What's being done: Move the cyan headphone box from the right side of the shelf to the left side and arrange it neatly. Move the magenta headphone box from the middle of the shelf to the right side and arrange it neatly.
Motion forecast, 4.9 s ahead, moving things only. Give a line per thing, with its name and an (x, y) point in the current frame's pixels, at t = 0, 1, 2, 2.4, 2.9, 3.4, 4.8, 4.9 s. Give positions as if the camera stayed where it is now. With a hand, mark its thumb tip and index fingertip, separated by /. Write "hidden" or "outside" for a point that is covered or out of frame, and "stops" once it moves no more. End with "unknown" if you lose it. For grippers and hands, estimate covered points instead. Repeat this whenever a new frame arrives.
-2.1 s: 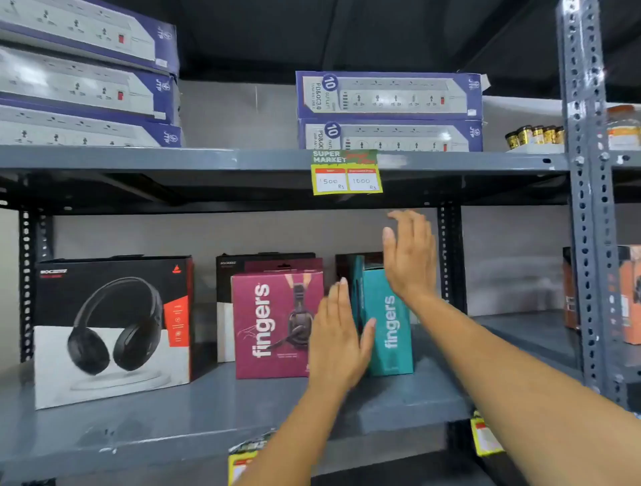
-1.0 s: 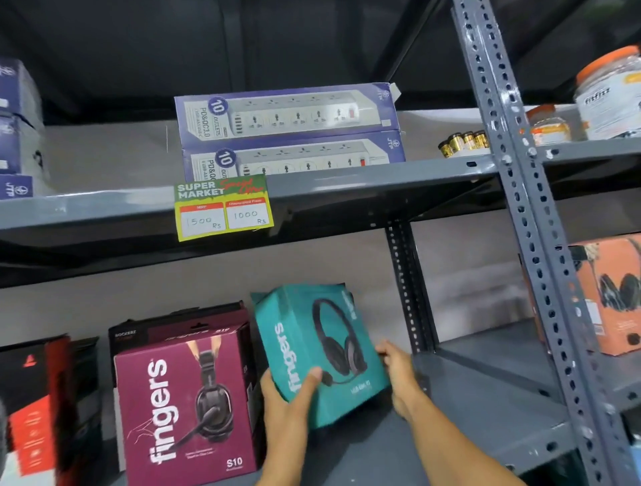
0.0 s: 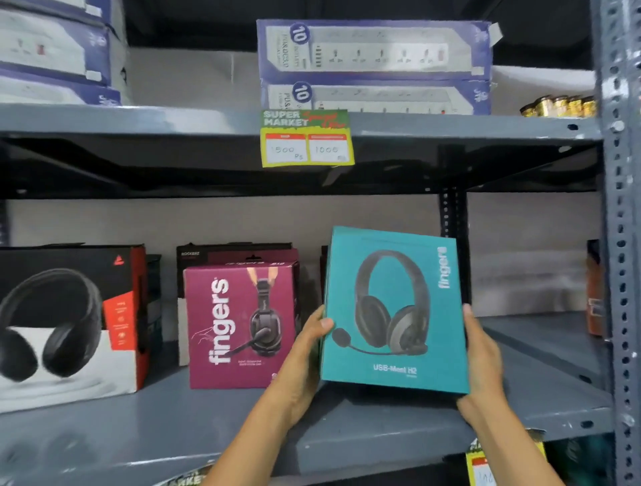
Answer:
cyan headphone box: (395, 311) outside outside stops
magenta headphone box: (241, 325) (241, 325) (241, 325) (248, 326) (263, 324) (260, 319) (372, 315) (378, 314)
left hand: (339, 325)/(348, 310) outside outside (148, 297)/(156, 273) (182, 311)/(200, 298) (178, 306)/(213, 308) (322, 310)/(326, 297) (331, 312)/(331, 298)
right hand: (457, 307)/(436, 316) outside outside (249, 263)/(235, 265) (294, 317)/(305, 306) (297, 302)/(292, 295) (424, 305)/(407, 301) (429, 304)/(415, 301)

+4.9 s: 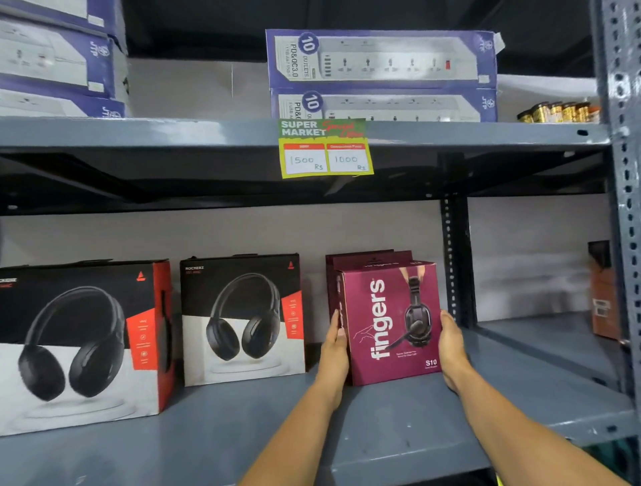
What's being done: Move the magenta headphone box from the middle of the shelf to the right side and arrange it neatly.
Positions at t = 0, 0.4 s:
left hand: (344, 322)/(342, 307) (331, 323)/(331, 304)
right hand: (443, 311)/(427, 308) (464, 308)/(472, 308)

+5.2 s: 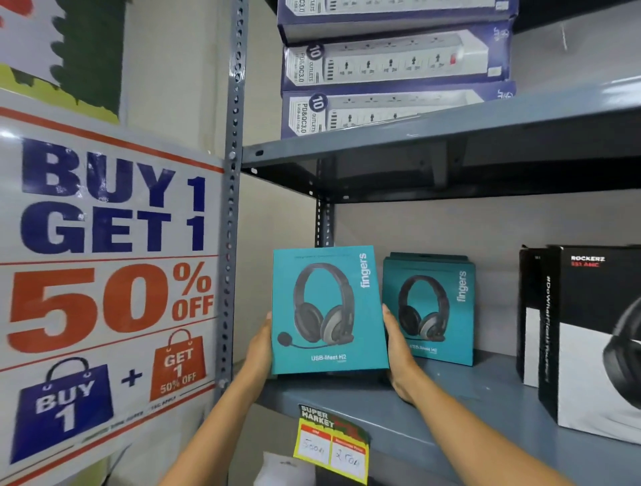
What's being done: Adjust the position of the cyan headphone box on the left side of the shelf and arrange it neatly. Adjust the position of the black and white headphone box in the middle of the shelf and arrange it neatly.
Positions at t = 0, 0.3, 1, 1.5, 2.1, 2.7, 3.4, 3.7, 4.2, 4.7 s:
cyan headphone box: (329, 311) (336, 314) (412, 323) (400, 320) (389, 333) (380, 328) stops
black and white headphone box: (599, 341) (599, 341) (599, 341) (599, 341) (599, 341) (599, 341) outside (634, 351) (624, 347) (634, 358)
left hand: (276, 315)/(295, 333) (284, 322)/(301, 336) (374, 306)/(385, 326) (363, 316)/(368, 331) (353, 320)/(357, 338) (318, 308)/(346, 307) (535, 317)/(565, 343) (532, 327)/(569, 353) (521, 337)/(558, 357) (516, 347)/(555, 369)
right hand: (379, 307)/(360, 313) (388, 319)/(373, 331) (471, 311)/(460, 327) (457, 314)/(431, 327) (452, 331)/(425, 346) (482, 342)/(468, 337) outside outside outside outside

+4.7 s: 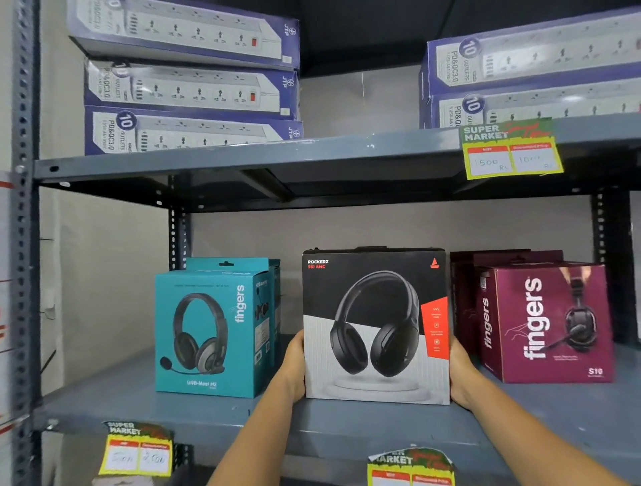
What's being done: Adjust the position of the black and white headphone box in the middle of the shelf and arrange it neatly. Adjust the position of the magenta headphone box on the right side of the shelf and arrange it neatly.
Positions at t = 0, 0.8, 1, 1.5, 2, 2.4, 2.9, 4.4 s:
magenta headphone box: (549, 323) (549, 323) (549, 323) (549, 323) (527, 322) (512, 317) (524, 325) (558, 334)
left hand: (309, 330)/(330, 343) (308, 328)/(329, 336) (282, 322)/(292, 316) (486, 311)/(475, 295) (486, 307)/(513, 323) (465, 309)/(493, 325) (479, 321)/(505, 334) (486, 342)/(487, 350)
right hand: (433, 325)/(419, 347) (439, 334)/(427, 349) (466, 330)/(445, 330) outside/(623, 333) (589, 308)/(558, 321) (566, 304)/(535, 320) (576, 313)/(553, 329) outside

